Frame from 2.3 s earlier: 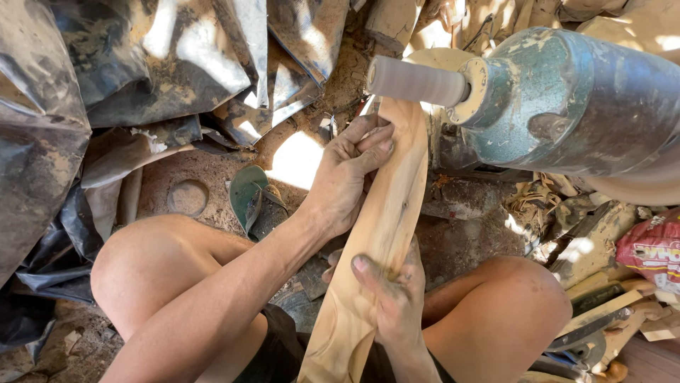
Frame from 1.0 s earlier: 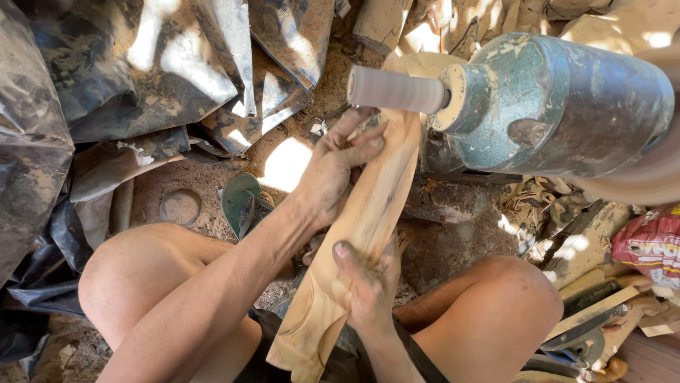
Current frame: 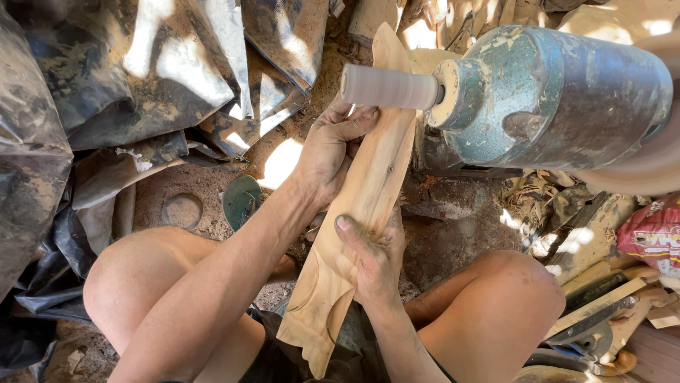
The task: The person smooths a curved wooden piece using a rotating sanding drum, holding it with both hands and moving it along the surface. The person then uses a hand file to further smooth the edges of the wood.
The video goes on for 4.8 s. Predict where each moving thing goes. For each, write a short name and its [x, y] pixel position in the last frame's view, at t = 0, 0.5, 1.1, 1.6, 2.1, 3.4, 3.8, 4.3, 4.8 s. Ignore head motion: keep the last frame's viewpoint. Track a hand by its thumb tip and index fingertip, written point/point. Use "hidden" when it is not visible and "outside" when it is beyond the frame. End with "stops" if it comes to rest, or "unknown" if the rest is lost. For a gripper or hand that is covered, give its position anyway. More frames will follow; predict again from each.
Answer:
curved wooden sheath piece: [368, 191] [366, 206] [387, 125] [386, 42] [379, 41] [392, 64] [387, 48] [392, 56] [388, 61]
left hand: [372, 114]/[375, 85] [361, 123]/[357, 86] [350, 79]/[372, 64] [346, 17]/[363, 5] [339, 28]/[349, 14] [360, 56]/[366, 32] [351, 36]/[358, 23] [361, 51]/[366, 27] [354, 55]/[363, 33]
right hand: [346, 228]/[350, 211] [329, 330]/[346, 271] [367, 217]/[373, 165] [375, 142]/[366, 108] [381, 164]/[366, 122] [383, 182]/[375, 142] [385, 168]/[371, 131] [394, 176]/[378, 143] [387, 186]/[375, 147]

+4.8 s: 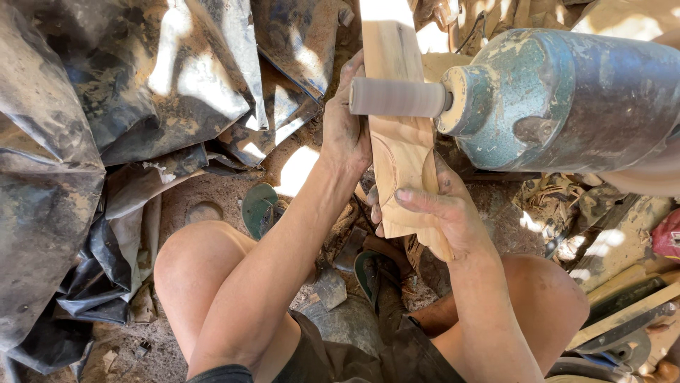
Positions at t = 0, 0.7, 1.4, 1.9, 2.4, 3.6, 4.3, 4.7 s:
curved wooden sheath piece: [395, 74] [394, 61] [399, 156] [397, 129] [393, 144] [388, 73] [392, 135] [388, 198]
left hand: [363, 69]/[370, 48] [359, 49]/[365, 35] [366, 138]/[380, 117] [365, 109]/[374, 84] [364, 127]/[378, 105] [353, 71]/[367, 51] [362, 123]/[374, 99] [362, 188]/[377, 173]
right hand: [400, 193]/[387, 157] [398, 177]/[384, 144] [384, 277]/[382, 231] [384, 242]/[381, 195] [371, 260]/[374, 213] [380, 198]/[378, 151] [373, 252]/[378, 201] [359, 321]/[359, 279]

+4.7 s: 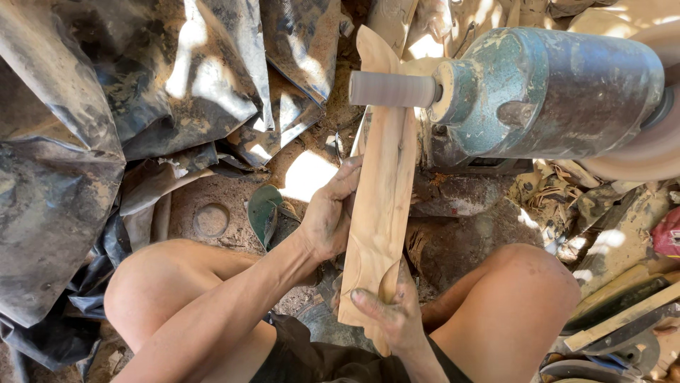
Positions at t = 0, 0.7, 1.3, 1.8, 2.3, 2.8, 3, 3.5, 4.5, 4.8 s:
curved wooden sheath piece: [385, 181] [319, 234] [291, 237] [356, 201] [387, 146] [384, 195] [381, 222] [355, 145] [370, 58] [368, 57]
left hand: [360, 171]/[375, 158] [299, 250]/[296, 235] [256, 283]/[250, 247] [329, 141]/[343, 131] [366, 101]/[377, 79] [366, 159]/[383, 144] [365, 185]/[383, 171] [325, 117]/[342, 116] [346, 41]/[353, 48] [343, 38]/[351, 44]
right hand: [358, 295]/[359, 260] [386, 358]/[388, 302] [397, 341]/[392, 299] [343, 269]/[346, 230] [368, 214]/[373, 180] [355, 274]/[365, 240] [349, 305]/[358, 270] [372, 260]/[367, 238] [432, 152]/[420, 138] [432, 155]/[425, 142]

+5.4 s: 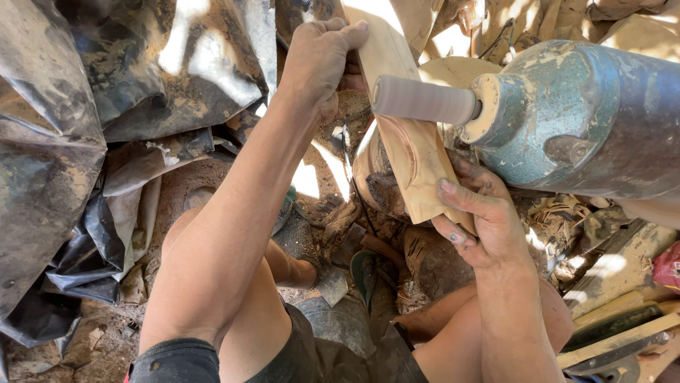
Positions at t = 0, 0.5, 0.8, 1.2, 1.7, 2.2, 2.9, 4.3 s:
curved wooden sheath piece: [388, 59] [364, 61] [367, 60] [389, 61] [369, 60] [362, 61] [402, 59] [389, 65]
left hand: [360, 25]/[370, 33] [333, 26]/[346, 36] [338, 26]/[349, 38] [364, 28]/[372, 37] [341, 27]/[352, 38] [333, 34]/[347, 46] [367, 34]/[378, 39] [364, 51]/[378, 67]
right hand: [446, 182]/[434, 159] [420, 181]/[410, 160] [428, 181]/[417, 161] [452, 183]/[435, 161] [429, 184]/[415, 162] [418, 182]/[400, 160] [437, 186]/[427, 172] [401, 213]/[396, 187]

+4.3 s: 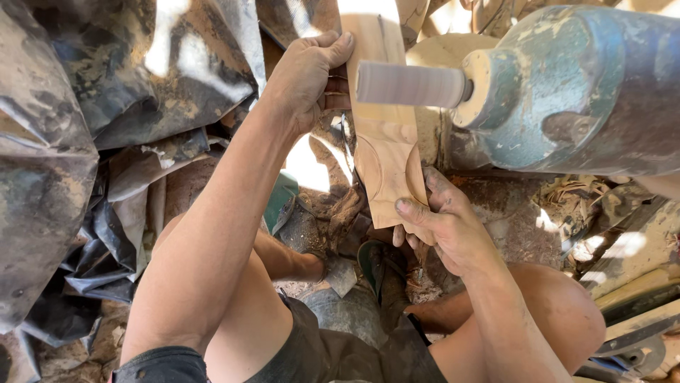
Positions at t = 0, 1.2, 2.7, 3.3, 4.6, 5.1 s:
curved wooden sheath piece: [375, 48] [388, 36] [387, 34] [361, 46] [368, 45] [373, 43]
left hand: [349, 35]/[366, 50] [355, 8]/[370, 18] [358, 11]/[373, 18] [332, 24]/[351, 34] [329, 10]/[346, 21] [340, 13]/[357, 22]
right hand: [397, 203]/[392, 176] [435, 176]/[422, 152] [433, 176]/[416, 148] [402, 190]/[391, 174] [443, 173]/[428, 141] [450, 177]/[434, 146]

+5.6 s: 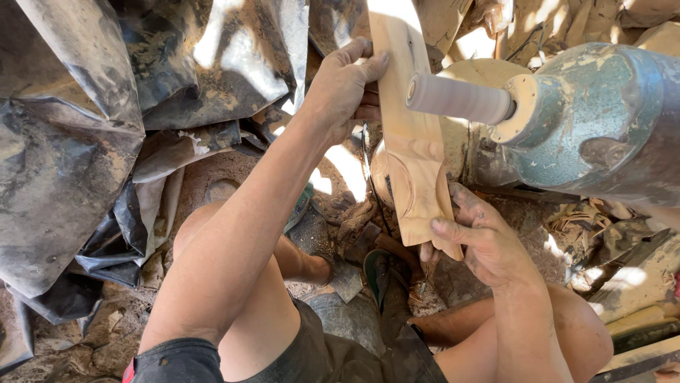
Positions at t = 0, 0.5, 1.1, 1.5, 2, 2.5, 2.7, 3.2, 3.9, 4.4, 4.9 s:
curved wooden sheath piece: [405, 72] [376, 79] [406, 223] [312, 185] [368, 89] [295, 43] [203, 113] [393, 271] [454, 269] [465, 276] [451, 267]
left hand: [384, 54]/[393, 51] [353, 56]/[359, 61] [392, 235]/[426, 199] [300, 142]/[274, 101] [353, 117]/[369, 114] [337, 113]/[335, 102] [308, 149]/[298, 137] [329, 204]/[332, 185] [425, 138]/[431, 114] [441, 143]/[445, 121] [420, 140]/[423, 120]
right hand: [434, 223]/[422, 190] [416, 221]/[414, 201] [507, 250]/[522, 208] [482, 264]/[474, 269] [383, 220]/[380, 205] [420, 198]/[414, 189] [425, 203]/[414, 198] [413, 202]/[406, 181] [447, 209]/[436, 179] [459, 208]/[449, 185] [442, 206]/[429, 182]

